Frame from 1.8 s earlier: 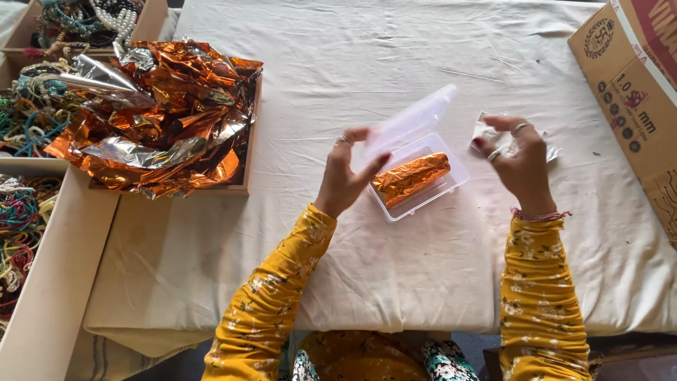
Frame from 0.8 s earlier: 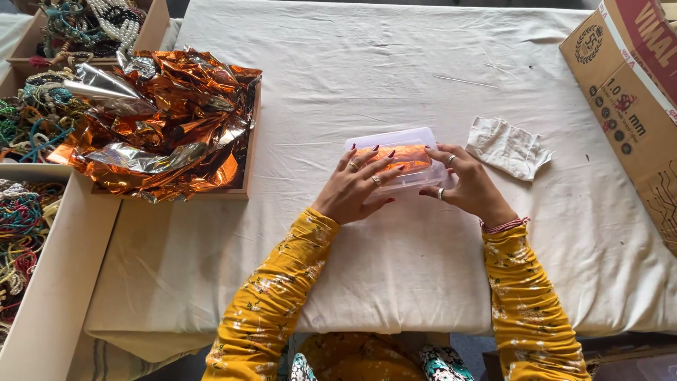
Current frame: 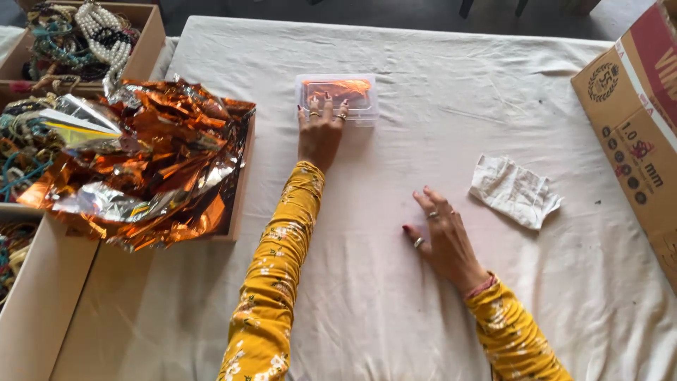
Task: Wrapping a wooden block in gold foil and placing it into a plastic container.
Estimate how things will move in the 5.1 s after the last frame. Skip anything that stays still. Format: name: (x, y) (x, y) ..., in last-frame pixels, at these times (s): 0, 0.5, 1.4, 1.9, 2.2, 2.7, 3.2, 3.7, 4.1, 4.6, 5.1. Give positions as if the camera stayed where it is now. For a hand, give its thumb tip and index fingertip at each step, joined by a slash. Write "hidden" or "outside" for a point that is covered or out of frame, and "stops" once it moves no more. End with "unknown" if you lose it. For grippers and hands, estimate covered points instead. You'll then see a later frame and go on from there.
clear plastic container with hinged lid: (337, 101) (320, 51) (351, 97) (395, 208) (398, 218) (396, 202) (397, 193) stops
wooden block wrapped in gold foil: (336, 94) (317, 49) (349, 97) (393, 208) (391, 212) (387, 219) (386, 215) (388, 217) (387, 214) stops
left hand: (336, 121)/(344, 103) (316, 79)/(321, 62) (347, 126)/(352, 109) (387, 253)/(380, 185) (375, 261)/(372, 185) (362, 171)/(348, 143) (355, 191)/(369, 166) (381, 196)/(401, 182) (373, 199)/(372, 194) (379, 196)/(383, 181) (376, 189)/(381, 181)
right hand: (407, 228)/(419, 192) (409, 228)/(416, 194) (413, 225)/(419, 193) (408, 243)/(408, 209) (421, 239)/(421, 205) (396, 239)/(390, 200) (394, 235)/(394, 220) (399, 235)/(395, 220) (395, 228)/(396, 214) (400, 213)/(415, 208) (396, 222)/(405, 200)

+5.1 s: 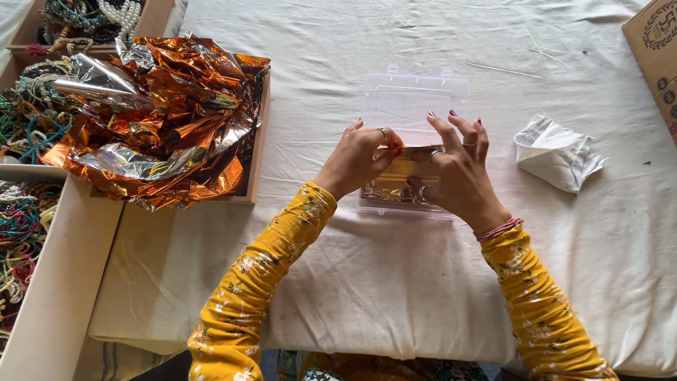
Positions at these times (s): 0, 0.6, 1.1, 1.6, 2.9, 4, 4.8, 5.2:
left hand: (394, 153)/(400, 145) (394, 165)/(398, 158) (387, 176)/(389, 175) (395, 190)/(382, 184) (383, 173)/(394, 150) (391, 191)/(393, 164) (386, 186)/(390, 154) (340, 96)/(350, 89)
right hand: (415, 188)/(424, 164) (413, 189)/(418, 166) (428, 169)/(432, 151) (420, 178)/(424, 164) (425, 187)/(418, 157) (416, 197)/(419, 172) (423, 191)/(423, 161) (490, 129)/(497, 109)

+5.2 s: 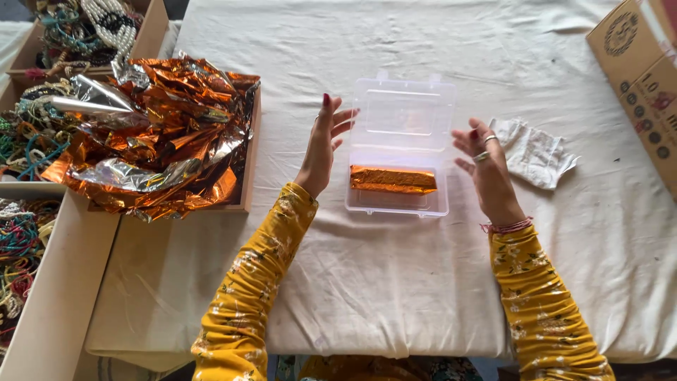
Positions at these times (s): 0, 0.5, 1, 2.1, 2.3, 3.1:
clear plastic container with hinged lid: (400, 159) (400, 184) (334, 81) (296, 24) (295, 28) (291, 20)
wooden block wrapped in gold foil: (392, 180) (392, 180) (331, 81) (294, 24) (293, 25) (290, 20)
left hand: (329, 106)/(339, 100) (394, 229)/(402, 179) (331, 103)/(338, 87) (295, 52)/(297, 25) (296, 52)/(297, 26) (291, 51)/(294, 19)
right hand: (470, 133)/(476, 115) (492, 134)/(456, 151) (485, 140)/(454, 157) (471, 154)/(448, 170) stops

